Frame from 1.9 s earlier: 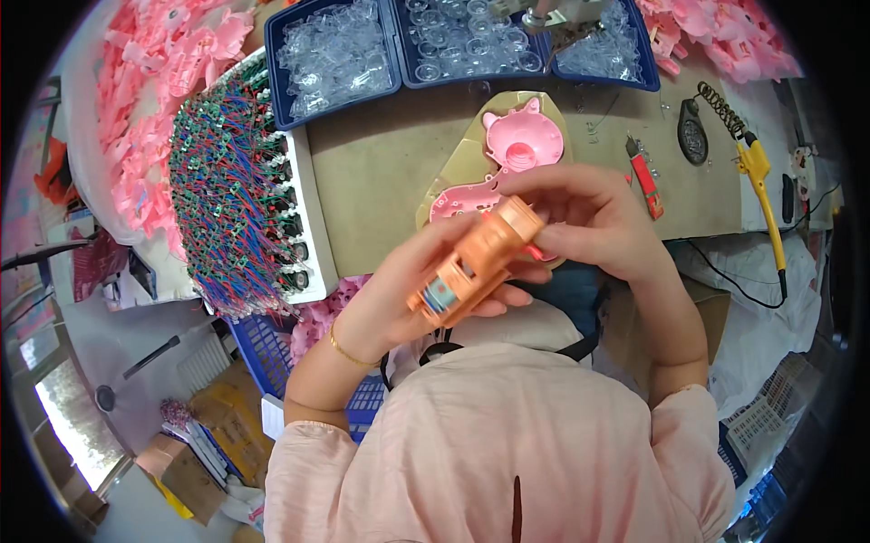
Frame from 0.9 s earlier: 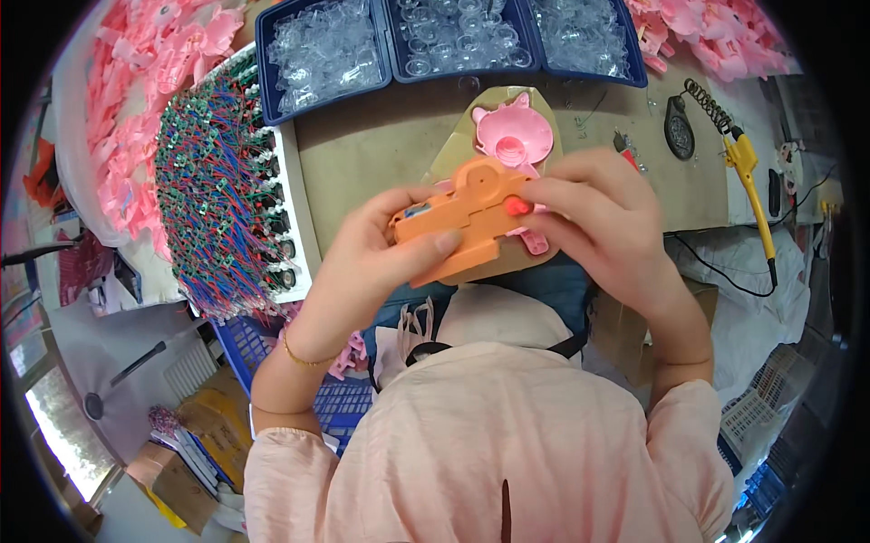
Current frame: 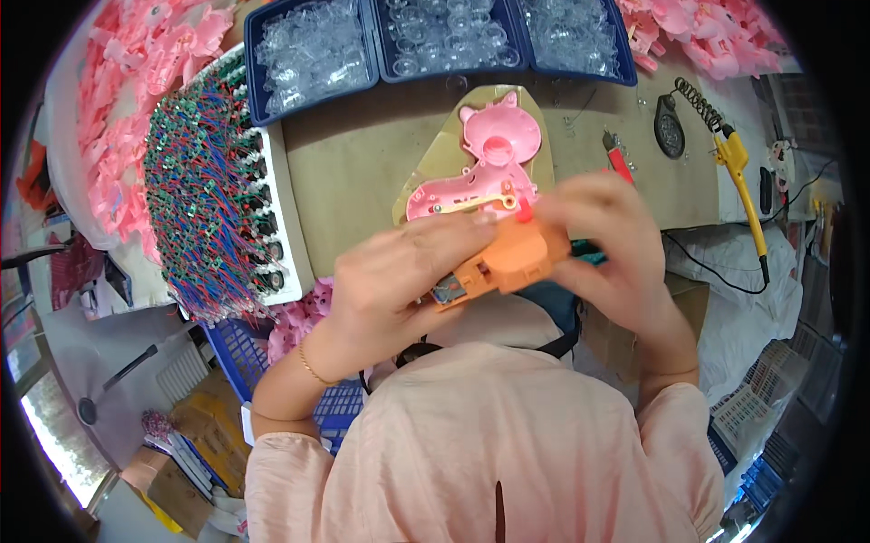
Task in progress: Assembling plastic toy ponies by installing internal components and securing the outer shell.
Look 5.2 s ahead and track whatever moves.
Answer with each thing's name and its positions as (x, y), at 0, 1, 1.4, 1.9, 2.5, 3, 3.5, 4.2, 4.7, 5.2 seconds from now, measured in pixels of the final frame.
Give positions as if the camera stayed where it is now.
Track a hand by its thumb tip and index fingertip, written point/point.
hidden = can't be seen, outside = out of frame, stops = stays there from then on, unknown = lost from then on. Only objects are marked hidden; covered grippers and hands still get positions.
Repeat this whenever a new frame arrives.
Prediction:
orange plastic gearbox: (500, 261) (491, 200) stops
wired circuit board with speaker and LEDs: hidden hidden hidden (201, 226) (231, 192) (299, 193) (430, 190) (376, 269) (276, 256) (398, 191)
left hand: (460, 281)/(485, 219) (268, 230)/(262, 222) (214, 178)/(203, 179) (166, 201)/(164, 175) (198, 164)/(204, 156) (254, 236)/(258, 178) (411, 232)/(408, 205) (353, 277)/(365, 271) (251, 257)/(271, 249) (425, 212)/(423, 198)

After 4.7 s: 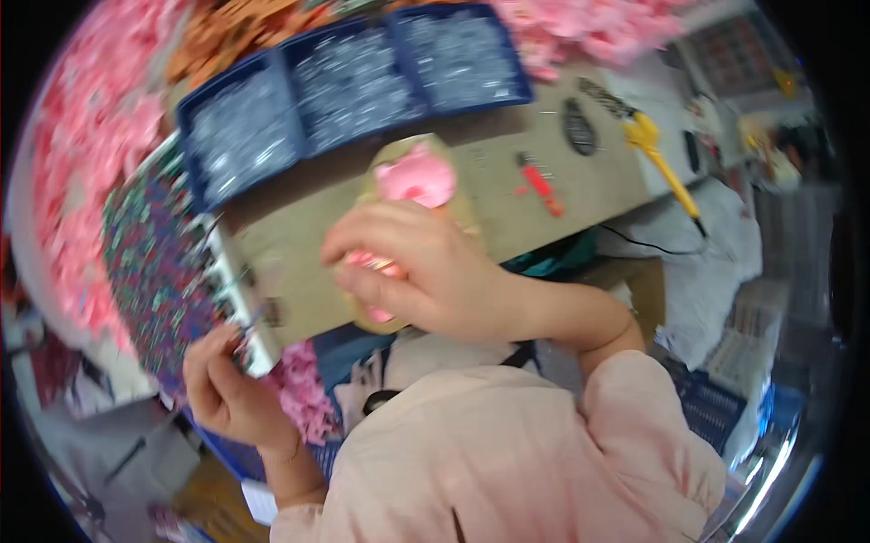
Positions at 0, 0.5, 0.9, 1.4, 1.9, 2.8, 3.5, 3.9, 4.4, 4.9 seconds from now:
wired circuit board with speaker and LEDs: (246, 330) (341, 252) (366, 297) (349, 288) (352, 285) (353, 286) (345, 283) (369, 299) (372, 296) (376, 296)
yellow soldering iron: (644, 137) (660, 125) (656, 205) (616, 200) (525, 357) (505, 356) (544, 311) (553, 297) (519, 314) (497, 315)
left hand: (224, 335)/(240, 325) (368, 266)/(364, 254) (394, 323)/(402, 318) (406, 319)/(410, 307) (406, 301)/(400, 297) (410, 298)/(404, 300) (399, 301)/(395, 289) (398, 278)/(391, 277) stops
right hand: (356, 275)/(339, 249) (665, 143)/(678, 123) (677, 215)/(681, 191) (652, 231)/(643, 186) (549, 386)/(570, 351) (543, 374)/(516, 330) (575, 376)/(591, 307) (585, 356)/(602, 286) (558, 372)/(573, 302) (541, 364)/(548, 323)

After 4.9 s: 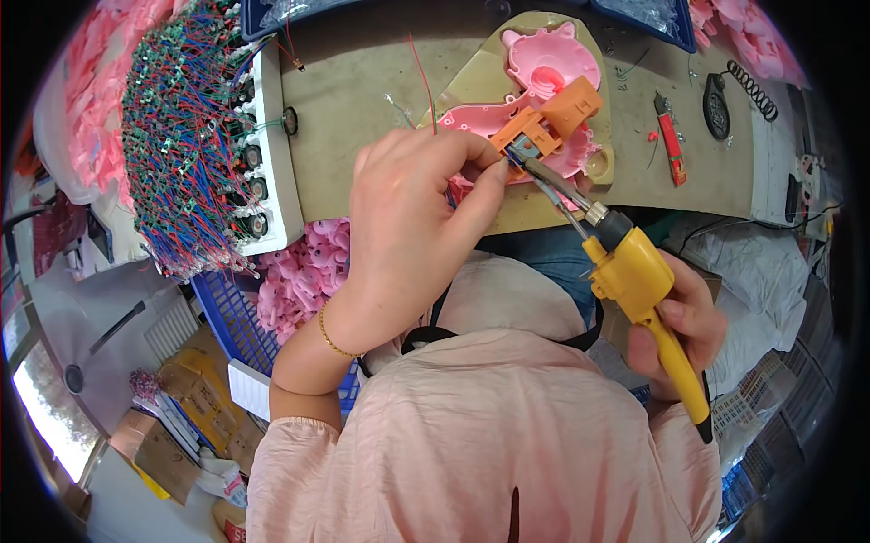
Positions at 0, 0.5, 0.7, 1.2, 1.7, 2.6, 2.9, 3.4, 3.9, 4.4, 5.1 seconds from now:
orange plastic gearbox: (545, 125) (545, 125) (545, 125) (545, 125) (545, 125) (545, 125) (545, 125) (545, 125) (545, 125) (552, 116) (499, 133)
wired circuit board with speaker and LEDs: (455, 187) (456, 188) (458, 188) (444, 192) (437, 191) (459, 190) (458, 192) (461, 190) (459, 190) (503, 164) (446, 122)
yellow soldering iron: (633, 276) (628, 280) (634, 279) (679, 268) (698, 280) (650, 287) (636, 290) (639, 289) (673, 279) (741, 247) (724, 240)
left hand: (490, 173)/(476, 169) (492, 173)/(477, 172) (494, 174)/(479, 172) (400, 207)/(430, 159) (491, 191)/(496, 178) (502, 182)/(486, 179) (502, 184)/(486, 181) (503, 180)/(488, 178) (500, 185)/(484, 183) (493, 130)/(499, 82) (490, 170)/(502, 148)
right hand: (630, 355)/(669, 311) (613, 349)/(671, 304) (612, 353)/(670, 304) (663, 362)/(719, 298) (685, 352)/(723, 287) (628, 346)/(684, 302) (615, 345)/(646, 299) (620, 348)/(674, 302) (649, 362)/(700, 301) (733, 284)/(756, 259) (716, 283)/(738, 244)

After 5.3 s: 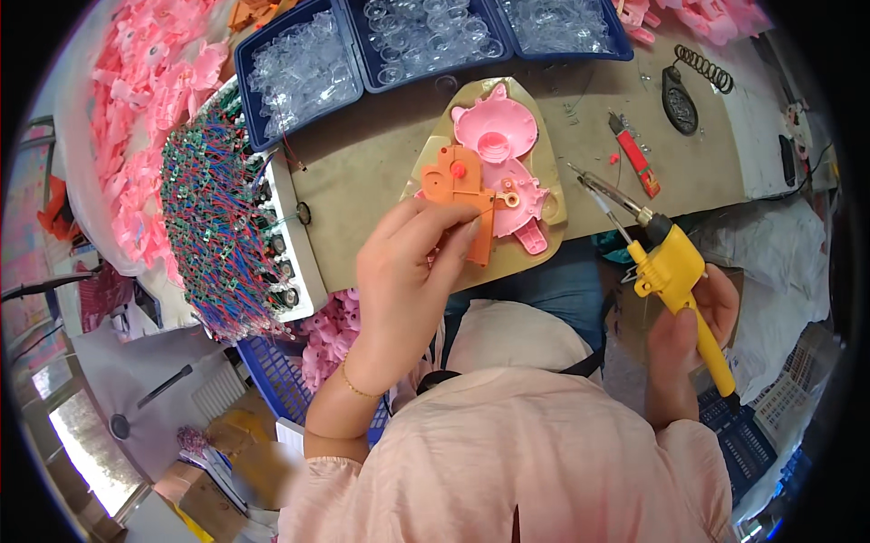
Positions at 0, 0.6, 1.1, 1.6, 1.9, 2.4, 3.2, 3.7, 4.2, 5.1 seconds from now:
orange plastic gearbox: (459, 201) (459, 201) (459, 201) (459, 201) (459, 201) (459, 201) (459, 201) (461, 216) (517, 212) (487, 266)
wired circuit board with speaker and LEDs: hidden hidden hidden hidden hidden hidden (409, 251) (415, 281) (434, 183) (424, 230)
yellow soldering iron: (670, 269) (608, 289) (597, 295) (590, 299) (597, 297) (751, 207) (745, 109) (744, 123) stops
left hand: (467, 233)/(468, 218) (486, 225)/(475, 226) (478, 223)/(468, 224) (477, 222)/(466, 226) (478, 221)/(468, 225) (470, 234)/(462, 235) (339, 224)/(328, 191) (411, 263)/(402, 252) (420, 225)/(419, 211) (424, 250)/(416, 238)
right hand: (683, 320)/(703, 268) (612, 346)/(649, 289) (621, 323)/(597, 284) (591, 342)/(613, 302) (608, 342)/(614, 275) (753, 236)/(769, 204) (756, 129)/(763, 111) (478, 185)/(464, 171) (568, 207)/(568, 192) (461, 244)/(446, 223)

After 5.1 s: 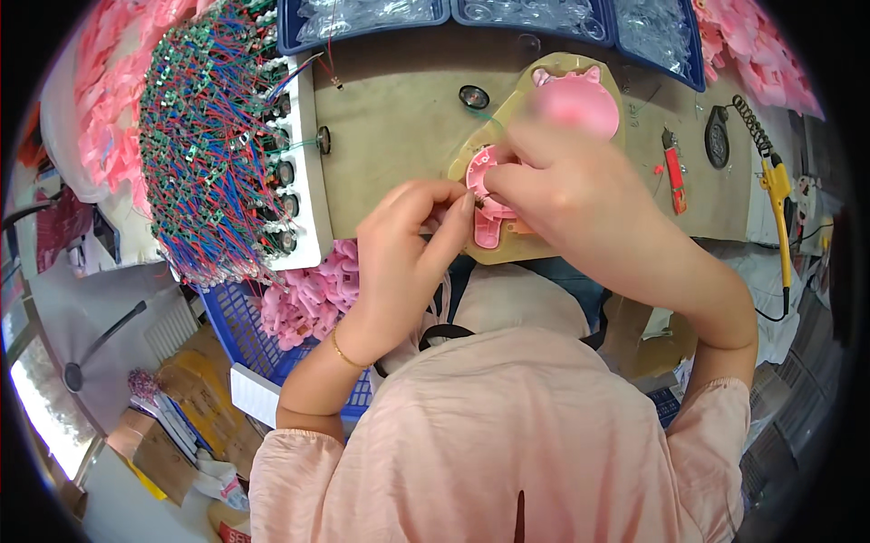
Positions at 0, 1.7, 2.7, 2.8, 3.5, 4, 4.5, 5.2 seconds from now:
wired circuit board with speaker and LEDs: (478, 190) (464, 178) hidden hidden hidden (503, 120) (544, 152) (524, 143)
left hand: (471, 212)/(463, 197) (453, 239)/(464, 190) (454, 112)/(457, 107) (447, 106)/(450, 99) (435, 83)/(436, 86) (478, 78)/(488, 89) (533, 159)/(536, 129) (522, 145)/(526, 126)
right hand: (519, 215)/(513, 189) (487, 194)/(478, 161) (519, 219)/(520, 204) (528, 96)/(514, 79) (477, 89)/(482, 89) (604, 135)/(600, 121) (599, 213)/(591, 196) (543, 190)/(537, 171)

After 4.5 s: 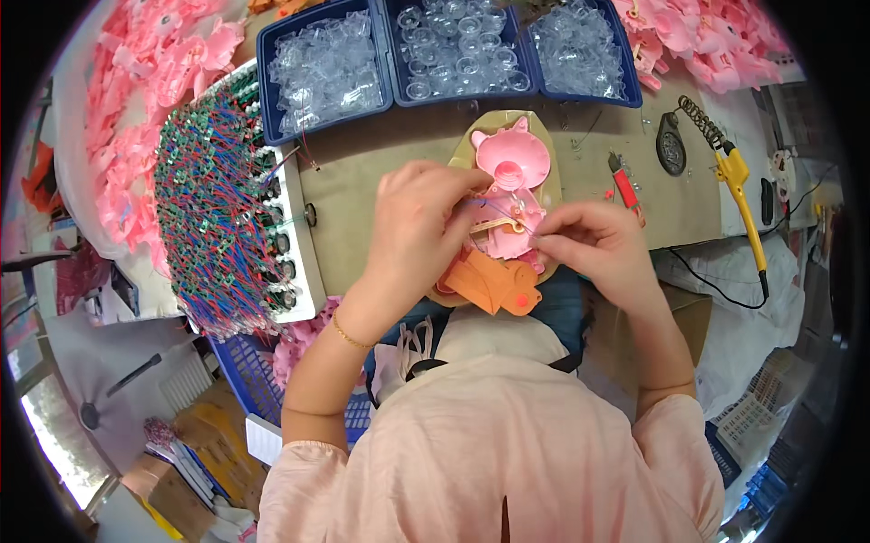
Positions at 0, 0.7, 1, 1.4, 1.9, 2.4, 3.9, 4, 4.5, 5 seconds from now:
orange plastic gearbox: (492, 282) (492, 282) (492, 282) (492, 282) (492, 282) (491, 289) (498, 228) (499, 228) (502, 225) (492, 237)
wired circuit board with speaker and LEDs: (487, 204) (471, 197) (471, 193) (472, 183) (479, 180) (450, 180) (428, 186) (428, 186) (428, 186) (461, 195)
left hand: (481, 210)/(480, 183) (471, 199)/(472, 182) (476, 198)/(471, 185) (476, 196)/(468, 185) (476, 192)/(474, 182) (454, 183)/(457, 185) (459, 267)/(466, 220) (483, 262)/(492, 217) (490, 251)/(488, 215) (478, 214)/(465, 197)
right hand: (544, 247)/(536, 234) (498, 234)/(490, 219) (500, 235)/(493, 222) (501, 229)/(497, 217) (496, 232)/(490, 221) (510, 316)/(512, 247) (544, 247)/(535, 192) (534, 254)/(531, 201) (532, 234)/(532, 204) (467, 188)/(461, 175)

